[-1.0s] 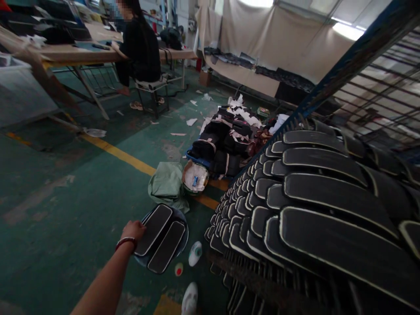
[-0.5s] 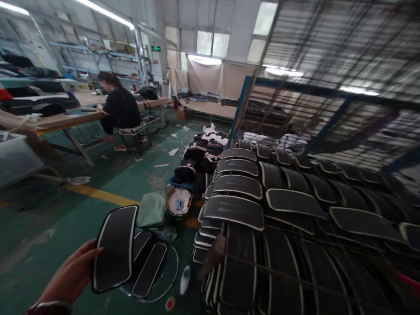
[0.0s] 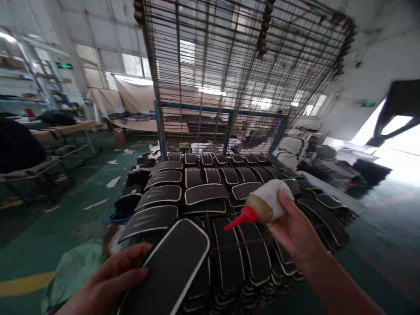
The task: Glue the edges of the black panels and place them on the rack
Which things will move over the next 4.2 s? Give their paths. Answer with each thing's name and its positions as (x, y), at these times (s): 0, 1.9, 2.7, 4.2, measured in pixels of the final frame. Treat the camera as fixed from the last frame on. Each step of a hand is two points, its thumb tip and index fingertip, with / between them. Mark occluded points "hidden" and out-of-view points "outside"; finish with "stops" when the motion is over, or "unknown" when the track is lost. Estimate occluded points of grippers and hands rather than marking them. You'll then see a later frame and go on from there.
black panel with pale edging: (169, 271) (188, 267) (189, 276) (171, 256)
glue bottle with red nozzle: (266, 203) (269, 218) (263, 233) (272, 245)
left hand: (153, 269)/(162, 253) (176, 272)/(171, 246) (188, 264)/(180, 246) (144, 263)/(137, 257)
right hand: (277, 189)/(273, 187) (282, 208)/(273, 204) (276, 222)/(271, 217) (293, 242)/(285, 224)

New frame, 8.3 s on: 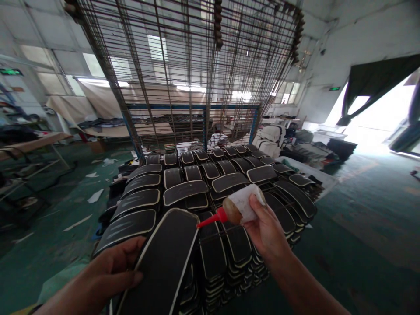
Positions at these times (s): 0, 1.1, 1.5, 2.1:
black panel with pale edging: (163, 265) (146, 278) (146, 263) (159, 252)
glue bottle with red nozzle: (241, 206) (226, 242) (223, 250) (216, 226)
left hand: (145, 275)/(163, 245) (149, 251)/(155, 233) (142, 241)/(145, 225) (149, 240)/(150, 224)
right hand: (251, 195)/(247, 193) (237, 232)/(232, 213) (239, 246)/(233, 217) (224, 213)/(220, 211)

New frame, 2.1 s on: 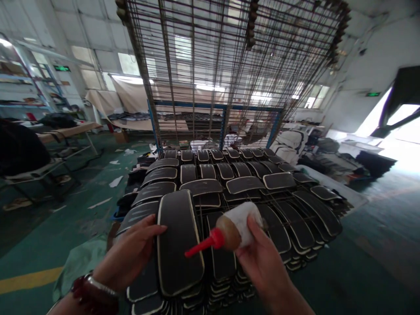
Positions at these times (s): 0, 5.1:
left hand: (171, 229)/(172, 215) outside

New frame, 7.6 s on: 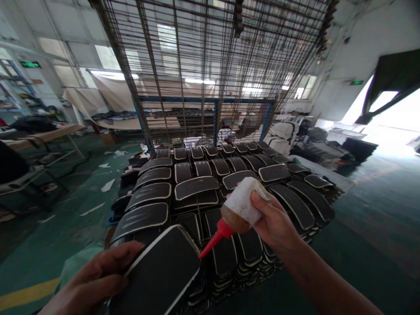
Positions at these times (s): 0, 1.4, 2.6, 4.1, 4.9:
black panel with pale edging: (159, 276) (161, 266) hidden (167, 210) (189, 209)
glue bottle with red nozzle: (243, 207) (236, 223) (255, 212) (237, 228) (201, 246)
left hand: (134, 281)/(139, 250) (160, 245)/(159, 226) unknown
right hand: (254, 194)/(246, 186) (246, 213)/(242, 198) (269, 206)/(266, 190) (252, 218)/(247, 211) (218, 227)/(207, 223)

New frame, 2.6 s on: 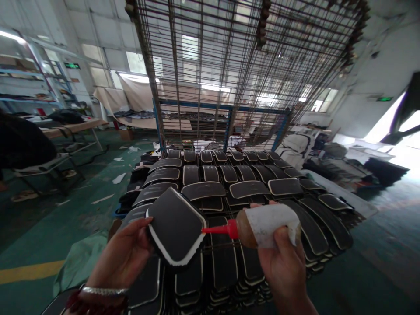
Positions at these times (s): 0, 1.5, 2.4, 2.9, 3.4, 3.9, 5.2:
black panel with pale edging: hidden (174, 211) (194, 213) (191, 236) (172, 260) (172, 274) (168, 281)
glue bottle with red nozzle: (264, 227) (243, 240) (204, 254) (230, 254) (233, 254) (261, 211) (245, 242)
right hand: (281, 223)/(278, 205) (260, 233)/(254, 224) (223, 236)/(212, 230) (238, 229)/(222, 226) (241, 229)/(227, 224) (274, 203)/(267, 193) (259, 232)/(256, 220)

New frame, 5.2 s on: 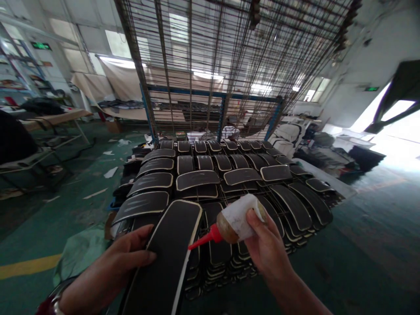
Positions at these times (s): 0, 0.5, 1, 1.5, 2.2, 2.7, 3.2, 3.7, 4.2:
black panel with pale edging: (166, 258) (157, 262) (155, 245) (169, 235) (188, 241) (206, 222) (281, 209) stops
glue bottle with red nozzle: (238, 220) (236, 239) (238, 246) (231, 211) (238, 202) (288, 223) (407, 294) (408, 295) (393, 283)
left hand: (164, 256)/(172, 232) (161, 240)/(170, 220) (154, 226)/(156, 212) (164, 222)/(167, 209) (181, 234)/(189, 212) (203, 223)/(198, 207) (278, 210)/(276, 200) (281, 203)/(280, 203) (280, 203)/(278, 201)
right hand: (250, 210)/(247, 201) (251, 230)/(245, 208) (255, 242)/(247, 211) (240, 200)/(236, 198) (247, 198)/(245, 183) (297, 212)/(287, 211) (411, 295)/(404, 281) (412, 299)/(405, 285) (396, 287)/(387, 273)

